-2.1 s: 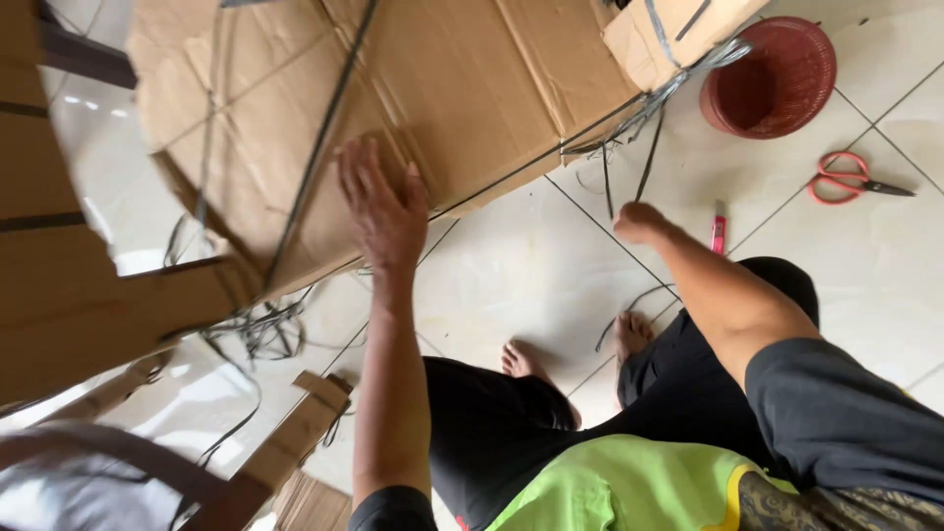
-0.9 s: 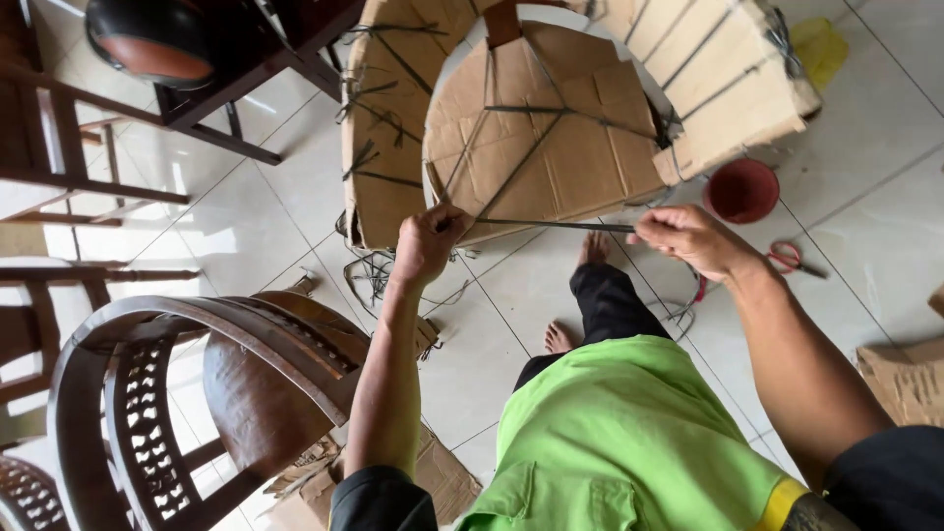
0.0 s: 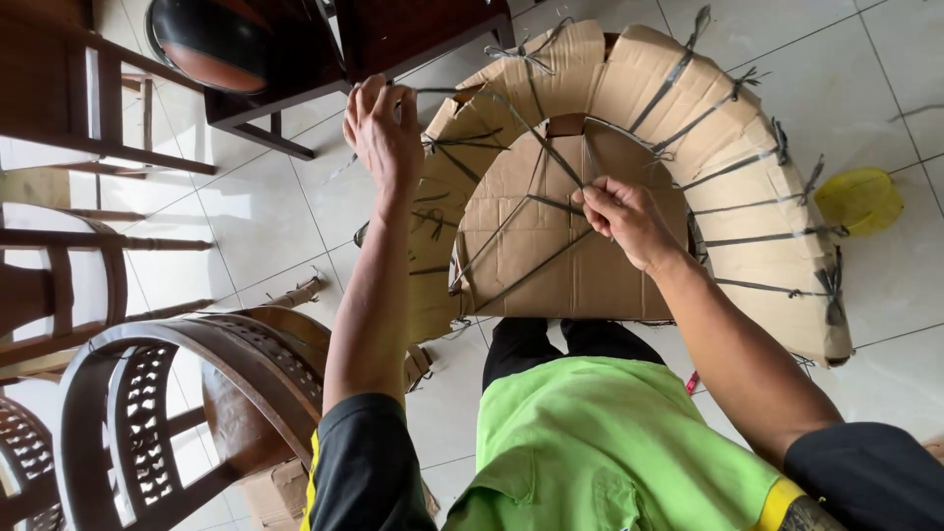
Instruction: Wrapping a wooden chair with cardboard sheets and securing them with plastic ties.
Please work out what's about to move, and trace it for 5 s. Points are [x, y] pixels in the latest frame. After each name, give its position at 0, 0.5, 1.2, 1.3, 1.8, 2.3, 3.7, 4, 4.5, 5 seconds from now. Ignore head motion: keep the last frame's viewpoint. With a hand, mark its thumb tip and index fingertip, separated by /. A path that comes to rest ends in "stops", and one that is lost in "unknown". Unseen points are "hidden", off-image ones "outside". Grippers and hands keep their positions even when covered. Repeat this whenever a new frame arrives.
dark gray plastic tie: [516, 115] [482, 109] [474, 115] [476, 114] [497, 117] [498, 107] [478, 108] [490, 137] [494, 151] [473, 118]
left hand: [410, 97]/[411, 98] [448, 65]/[435, 46] [445, 116]/[455, 96] [449, 111]/[456, 99] [458, 82]/[470, 77] [471, 78]/[465, 71] [442, 60]/[455, 89] [465, 114]/[471, 122] [485, 107]/[483, 118] [456, 69]/[460, 81]
right hand: [586, 195]/[577, 206] [534, 161]/[527, 171] [516, 152]/[512, 162] [519, 151]/[516, 161] [544, 168]/[541, 174] [546, 142]/[547, 141] [528, 102]/[492, 116] [542, 130]/[516, 137] [540, 155]/[526, 154] [520, 124]/[507, 131]

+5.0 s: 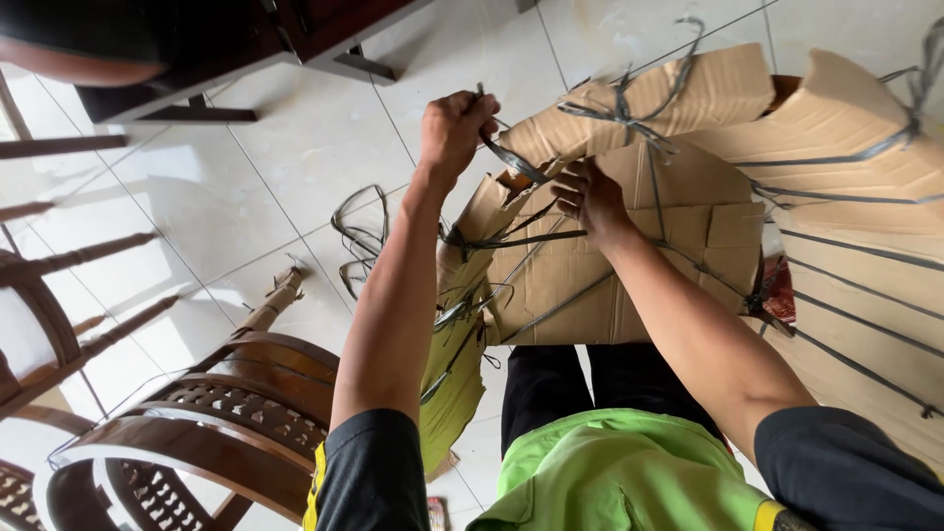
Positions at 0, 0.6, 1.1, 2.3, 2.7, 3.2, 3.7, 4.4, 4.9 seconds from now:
dark gray plastic tie: [516, 161] [534, 187] [533, 204] [561, 189] [553, 194] [558, 226] [565, 185] [565, 196] [554, 177]
left hand: [494, 99]/[499, 113] [523, 141]/[524, 153] [503, 182]/[511, 185] [527, 190]/[538, 165] [541, 203]/[549, 187] [567, 196]/[567, 188] [574, 207]/[567, 203] [571, 173]/[553, 176] [553, 158]/[536, 162]
right hand: [584, 162]/[560, 165] [532, 200]/[540, 169] [567, 215]/[562, 207] [558, 207]/[561, 229] [550, 217]/[548, 226] [587, 238]/[575, 237] [568, 156]/[559, 175] [582, 209]/[585, 204] [569, 203]/[559, 207]

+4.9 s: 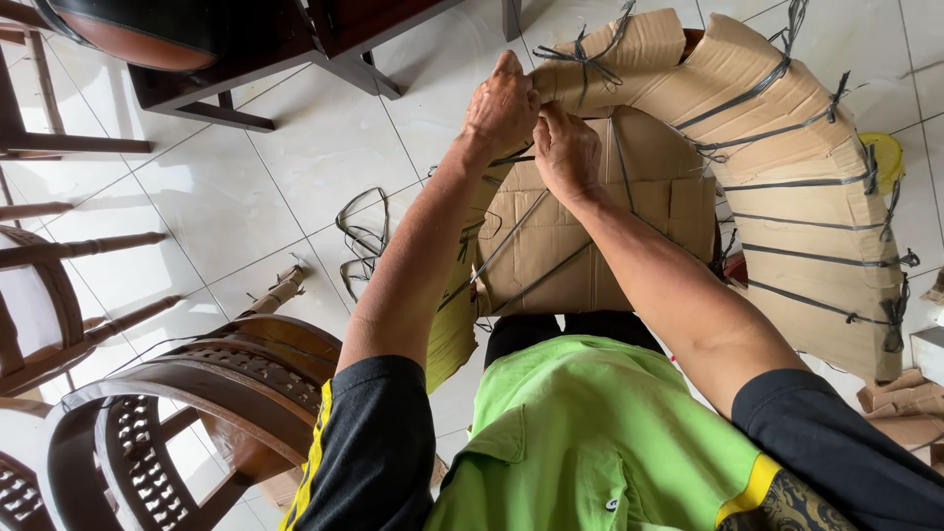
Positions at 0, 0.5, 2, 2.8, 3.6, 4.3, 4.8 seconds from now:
dark gray plastic tie: [534, 100] [533, 103] [534, 117] [534, 124] [529, 113] [529, 117] [537, 109]
left hand: [533, 87]/[521, 95] [526, 83]/[516, 95] [512, 129]/[530, 95] [532, 137]/[527, 94] [524, 116]/[521, 119] [515, 92]/[515, 104] [533, 114]/[536, 115]
right hand: [545, 117]/[538, 118] [544, 110]/[534, 106] [549, 123]/[556, 137] [540, 123]/[554, 140] [544, 123]/[549, 125] [558, 132]/[553, 147] [556, 103]/[561, 121]

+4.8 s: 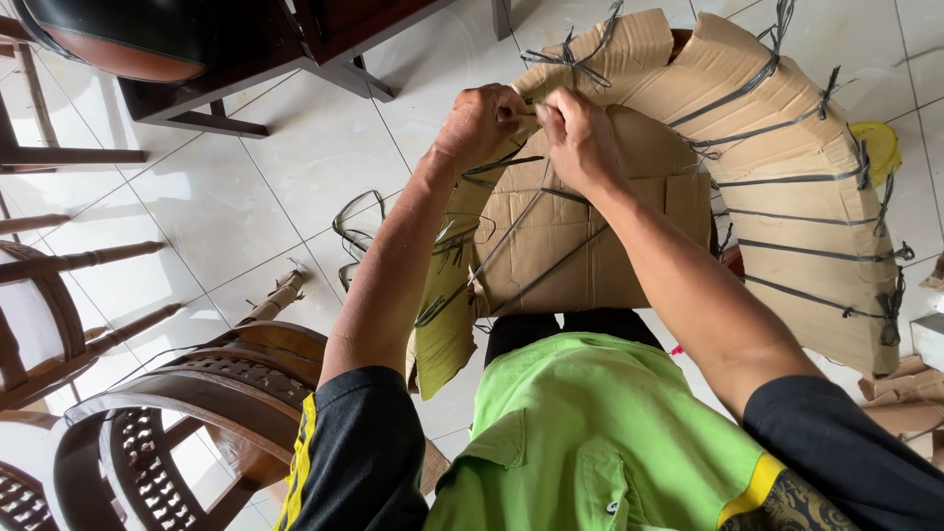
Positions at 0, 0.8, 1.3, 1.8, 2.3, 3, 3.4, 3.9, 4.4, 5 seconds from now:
cardboard-wrapped wooden chair: [627, 177] [627, 177] [627, 177] [627, 177] [627, 177] [627, 177] [627, 177] [627, 177] [627, 177] [635, 207]
dark gray plastic tie: [525, 112] [515, 102] [507, 93] [506, 95] [509, 96] [512, 102] [512, 100] [516, 102] [514, 118] [514, 118]
left hand: [522, 117]/[525, 118] [514, 109]/[503, 116] [494, 103]/[500, 84] [505, 116]/[506, 72] [503, 108]/[503, 74] [502, 122]/[501, 121] [500, 118]/[507, 135] [495, 116]/[499, 124] [478, 143]/[447, 115] [443, 342]/[410, 313]
right hand: [543, 106]/[549, 124] [536, 114]/[523, 116] [517, 109]/[514, 104] [516, 108]/[513, 101] [519, 106]/[509, 110] [515, 121]/[508, 121] [513, 117]/[509, 121] [513, 119]/[519, 113] [588, 171]/[595, 150] [852, 300]/[902, 305]

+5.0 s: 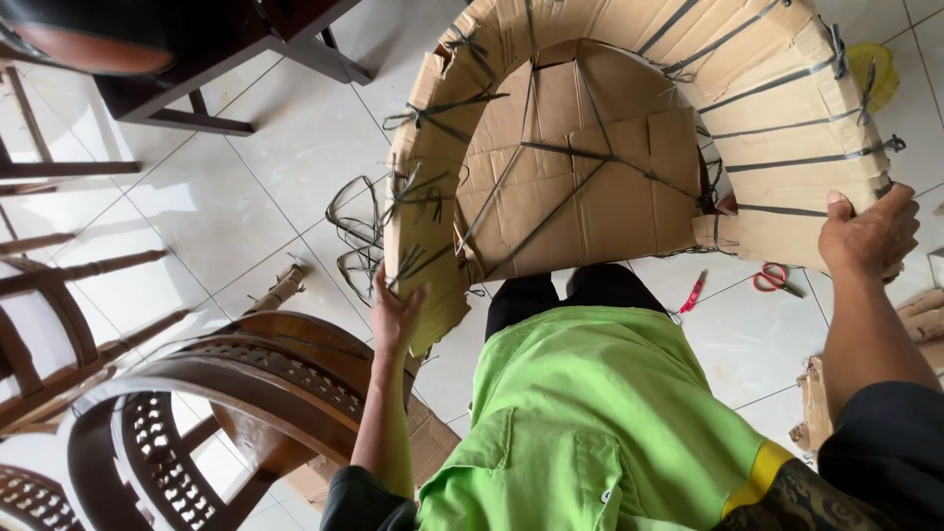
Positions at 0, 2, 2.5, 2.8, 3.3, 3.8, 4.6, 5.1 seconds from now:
cardboard-wrapped wooden chair: [605, 133] [600, 189] [579, 221] [574, 223] [569, 197] [548, 210] [594, 173] [594, 173]
left hand: [421, 289]/[388, 266] [449, 321]/[430, 338] [448, 320]/[428, 335] [446, 321]/[426, 336] [452, 313]/[430, 320] [441, 339]/[415, 333] [634, 429]/[611, 417] [623, 419]/[606, 414]
right hand: [840, 199]/[892, 195] [861, 207]/[913, 198] unknown

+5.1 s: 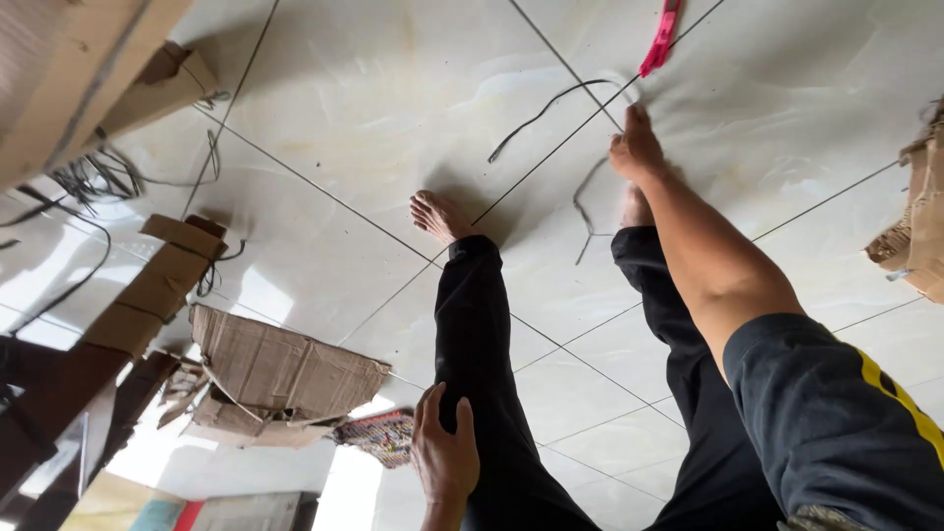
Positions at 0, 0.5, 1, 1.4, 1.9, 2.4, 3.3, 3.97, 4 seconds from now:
dark gray plastic tie: [617, 89] [554, 246] outside outside outside hidden hidden outside outside
left hand: [462, 401]/[443, 385] [473, 414]/[455, 386] outside outside unknown
right hand: [615, 134]/[629, 109] [585, 376]/[547, 320] outside outside unknown

